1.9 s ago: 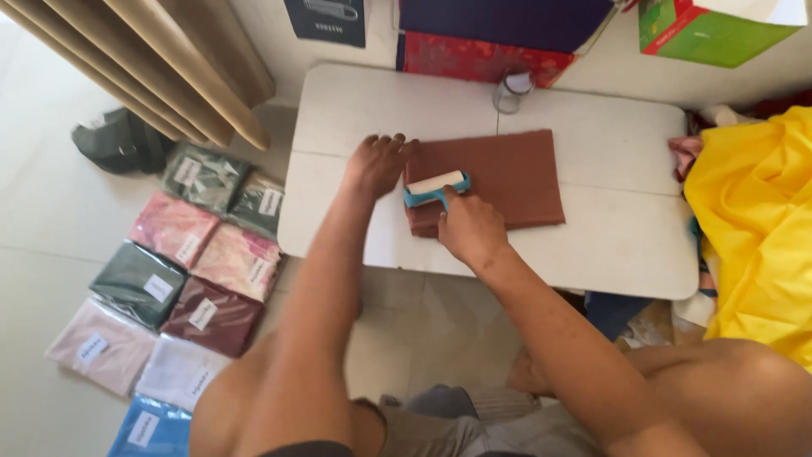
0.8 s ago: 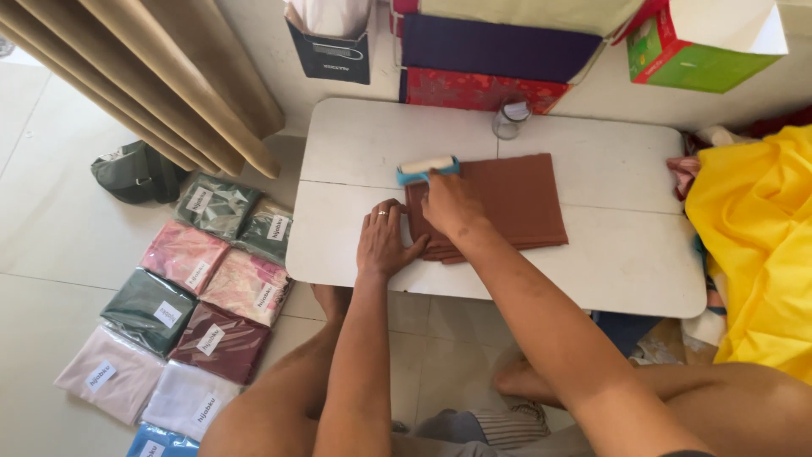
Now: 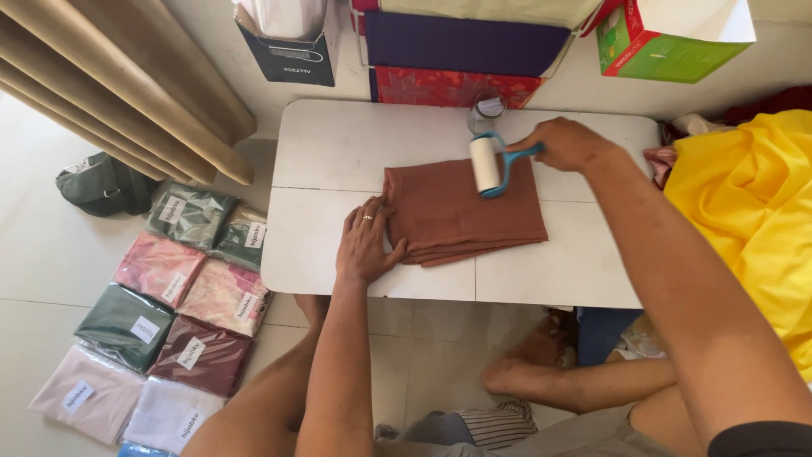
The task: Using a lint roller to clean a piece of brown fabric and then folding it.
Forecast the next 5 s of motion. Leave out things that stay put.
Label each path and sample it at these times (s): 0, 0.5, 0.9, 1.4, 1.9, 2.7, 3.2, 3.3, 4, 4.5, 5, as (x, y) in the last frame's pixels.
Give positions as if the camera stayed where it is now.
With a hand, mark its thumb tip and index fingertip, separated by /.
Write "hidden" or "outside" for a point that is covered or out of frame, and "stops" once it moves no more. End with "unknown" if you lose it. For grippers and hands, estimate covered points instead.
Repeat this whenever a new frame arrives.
blue lint roller: (492, 164) (535, 157) (515, 176) (525, 205) (460, 230) (562, 213) (531, 190) (528, 161) outside (692, 48) (692, 48)
left hand: (405, 245)/(391, 212) (402, 244)/(388, 211) (401, 243)/(385, 209) (407, 236)/(382, 201) (415, 250)/(408, 216) (417, 254)/(402, 218) (402, 236)/(401, 227) (400, 237)/(400, 226) (380, 209)/(371, 188) (394, 165)/(392, 156) (406, 186)/(421, 154)
right hand: (538, 158)/(509, 154) (581, 152)/(552, 144) (536, 193)/(531, 170) (542, 233)/(540, 212) (503, 234)/(479, 225) (612, 217)/(584, 208) (549, 207)/(542, 189) (544, 188)/(538, 165) outside (688, 27)/(729, 34) (501, 175)/(490, 145)

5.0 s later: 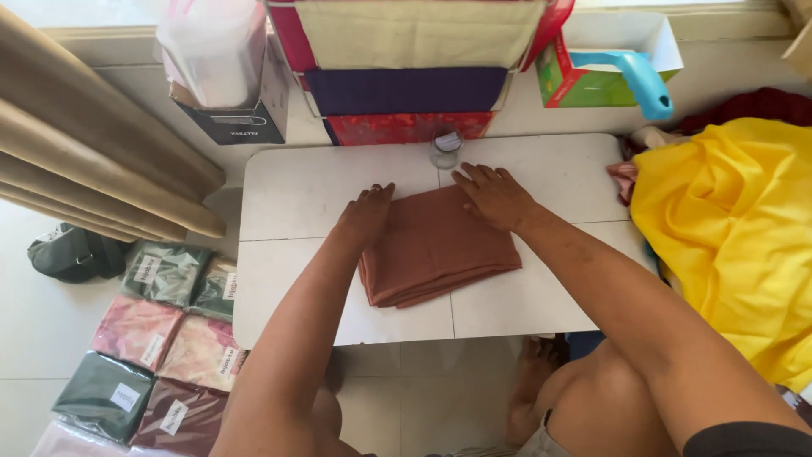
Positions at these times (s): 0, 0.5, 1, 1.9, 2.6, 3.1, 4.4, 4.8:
blue lint roller: (622, 69) (622, 69) (622, 69) (622, 69) (677, 14) (507, 252) (467, 209) (480, 235)
brown folded fabric: (439, 245) (433, 252) (437, 208) (452, 263) (440, 255) stops
left hand: (377, 220)/(389, 186) (375, 236)/(385, 218) (381, 250)/(390, 230) (412, 312)/(405, 244) (410, 239)/(403, 216) (399, 272)/(398, 234) (400, 286)/(399, 249) (390, 299)/(392, 249)
right hand: (467, 202)/(453, 174) (482, 214)/(468, 195) (515, 238)/(510, 227) (511, 274)/(482, 227) (687, 56)/outside (532, 258)/(535, 242) (501, 221)/(481, 204) (521, 224)/(497, 224)

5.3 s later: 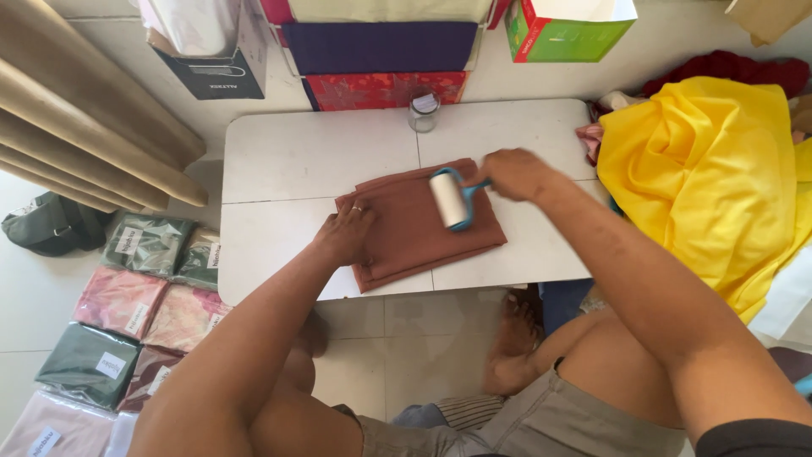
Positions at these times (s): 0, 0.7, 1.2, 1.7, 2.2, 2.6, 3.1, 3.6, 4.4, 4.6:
blue lint roller: (453, 198) (493, 188) (463, 227) (423, 241) (363, 262) (457, 177) (357, 211) (351, 216) (522, 173) (510, 90)
left hand: (369, 262)/(373, 212) (372, 262)/(375, 213) (376, 268)/(374, 211) (361, 246)/(373, 208) (336, 226)/(350, 205) (319, 228)/(330, 217) (304, 215)/(312, 209) (305, 204)/(314, 195) (353, 226)/(363, 197) (348, 208)/(348, 201)
right hand: (495, 184)/(473, 189) (535, 173)/(509, 176) (507, 213)/(479, 214) (465, 231)/(441, 231) (402, 249)/(374, 253) (489, 166)/(467, 165) (392, 192)/(361, 202) (384, 203)/(360, 208) (552, 162)/(529, 160) (563, 108)/(547, 83)

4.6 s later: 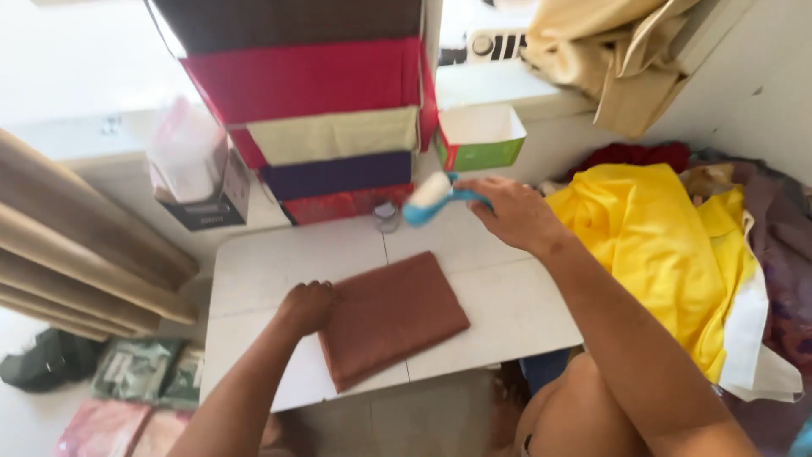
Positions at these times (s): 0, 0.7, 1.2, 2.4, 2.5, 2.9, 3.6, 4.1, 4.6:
blue lint roller: (434, 198) (482, 135) (478, 142) (478, 142) (478, 142) (478, 142) (478, 142) (478, 142) (470, 118)
brown folded fabric: (390, 317) (390, 317) (390, 317) (409, 303) (411, 303) (392, 313) stops
left hand: (324, 307)/(325, 301) (359, 322)/(351, 323) (399, 315)/(372, 292) (430, 268)/(407, 255) (409, 264)/(397, 255) (344, 276)/(337, 270) (373, 301)/(365, 277) (388, 289)/(373, 251) (381, 333)/(367, 293)
right hand: (475, 207)/(459, 190) (490, 147)/(497, 121) (420, 178)/(443, 130) (440, 260)/(442, 254) (428, 257)/(431, 248) (374, 293)/(376, 278) (380, 296)/(384, 270) (401, 193)/(422, 153) (483, 141)/(484, 107)

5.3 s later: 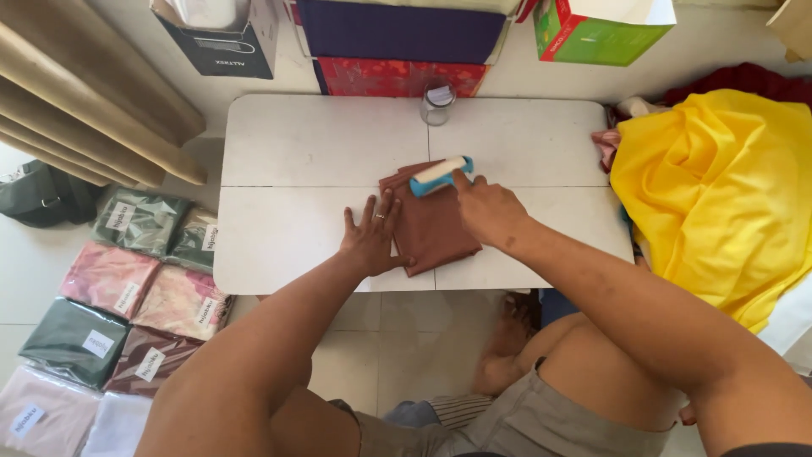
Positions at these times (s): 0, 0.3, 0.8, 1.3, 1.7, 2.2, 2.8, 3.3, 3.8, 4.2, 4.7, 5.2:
blue lint roller: (440, 176) (436, 170) (443, 160) (413, 182) (391, 191) (453, 207) (463, 211) (478, 234) (453, 240) (404, 233) (402, 177) outside
left hand: (411, 260)/(394, 204) (410, 262)/(394, 205) (406, 256)/(398, 201) (360, 218)/(368, 174) (360, 213)/(374, 167) (407, 248)/(399, 202) (408, 258)/(403, 211) (408, 260)/(402, 209) (398, 248)/(408, 205) (372, 208)/(389, 188) (357, 196)/(369, 180) (377, 200)/(377, 162)
right hand: (468, 201)/(462, 179) (460, 185)/(456, 167) (482, 161)/(461, 152) (447, 158)/(420, 165) (430, 177)/(401, 176) (482, 209)/(477, 198) (486, 216)/(479, 203) (520, 233)/(496, 226) (486, 246)/(464, 236) (445, 246)/(425, 229) (406, 213)/(412, 184) (599, 60)/(612, 2)

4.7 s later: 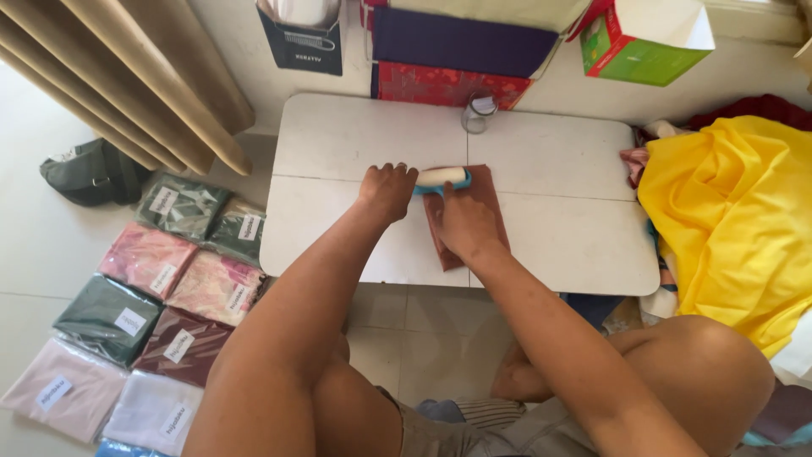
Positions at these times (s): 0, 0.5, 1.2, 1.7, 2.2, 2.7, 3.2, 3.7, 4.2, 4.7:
blue lint roller: (443, 180) (647, 3) (745, 32) (745, 32) (745, 32) (745, 32) (745, 32) (685, 36) (504, 221) (491, 179)
brown folded fabric: (464, 216) (464, 216) (464, 216) (471, 233) (471, 154) (456, 219) (468, 219) stops
left hand: (392, 198)/(404, 184) (414, 201)/(415, 166) (440, 195)/(446, 177) (453, 210)/(463, 195) (465, 204)/(471, 182) (464, 232)/(461, 223) (457, 261)/(443, 202) (458, 265)/(437, 203) stops
right hand: (440, 216)/(447, 189) (648, 78)/(664, 27) (588, 63)/outside (495, 209)/(473, 182) (512, 201)/(503, 179) (488, 273)/(478, 251) (490, 211)/(496, 188) (674, 58)/(699, 22) (522, 229)/(515, 212) (501, 191)/(493, 175)

